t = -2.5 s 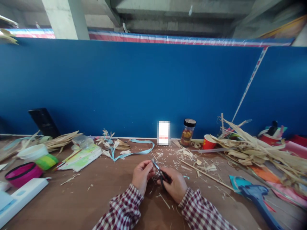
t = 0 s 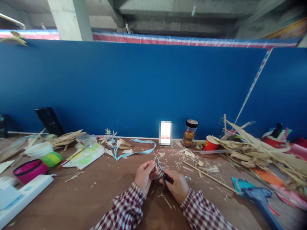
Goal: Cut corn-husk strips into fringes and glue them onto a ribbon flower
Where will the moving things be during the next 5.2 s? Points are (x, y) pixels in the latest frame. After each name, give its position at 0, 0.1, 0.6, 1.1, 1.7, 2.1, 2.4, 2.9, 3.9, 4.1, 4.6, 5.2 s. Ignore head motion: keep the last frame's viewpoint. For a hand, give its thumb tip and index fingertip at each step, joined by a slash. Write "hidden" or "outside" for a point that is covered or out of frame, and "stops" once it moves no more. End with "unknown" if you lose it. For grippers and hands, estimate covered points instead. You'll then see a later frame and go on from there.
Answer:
right hand: (162, 181)/(158, 170) (162, 180)/(158, 171) (162, 180)/(158, 170) (163, 178)/(160, 167) (163, 179)/(161, 170) (163, 181)/(160, 173) (162, 182)/(160, 174) stops

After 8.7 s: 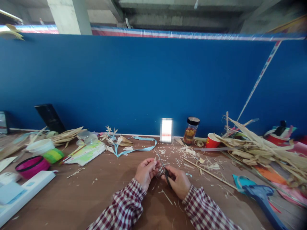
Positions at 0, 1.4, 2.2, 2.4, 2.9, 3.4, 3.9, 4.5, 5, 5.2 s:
small corn-husk piece: (155, 163) (156, 163) (155, 161) (158, 163) (161, 167) (162, 169) (156, 160) stops
left hand: (157, 161)/(155, 161) (157, 160)/(156, 160) (156, 160)/(154, 158) (156, 161)/(154, 160) (163, 168)/(161, 162) (163, 170)/(163, 168) (157, 161)/(155, 160) stops

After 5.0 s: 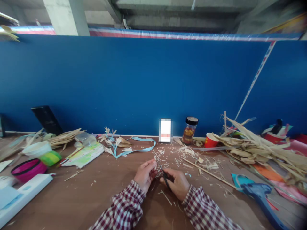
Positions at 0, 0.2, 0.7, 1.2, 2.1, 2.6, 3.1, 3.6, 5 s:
small corn-husk piece: (155, 162) (156, 162) (155, 163) (155, 162) (155, 162) (155, 162) (155, 162) (155, 162) (134, 149)
left hand: (156, 162)/(156, 161) (156, 162)/(155, 160) (156, 162)/(155, 163) (155, 161)/(154, 160) (155, 161)/(155, 160) (155, 161)/(155, 160) (155, 161)/(155, 160) (155, 160)/(155, 160) (134, 150)/(134, 150)

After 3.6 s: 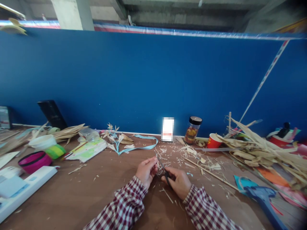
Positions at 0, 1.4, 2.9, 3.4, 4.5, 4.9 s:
small corn-husk piece: (157, 160) (137, 147) hidden hidden hidden hidden
small corn-husk piece: hidden hidden (132, 143) (157, 155) (158, 158) (158, 158)
left hand: (158, 158)/(157, 158) (137, 147)/(137, 147) (133, 144)/(133, 144) (160, 157)/(157, 156) (160, 159)/(159, 160) (161, 159)/(160, 161)

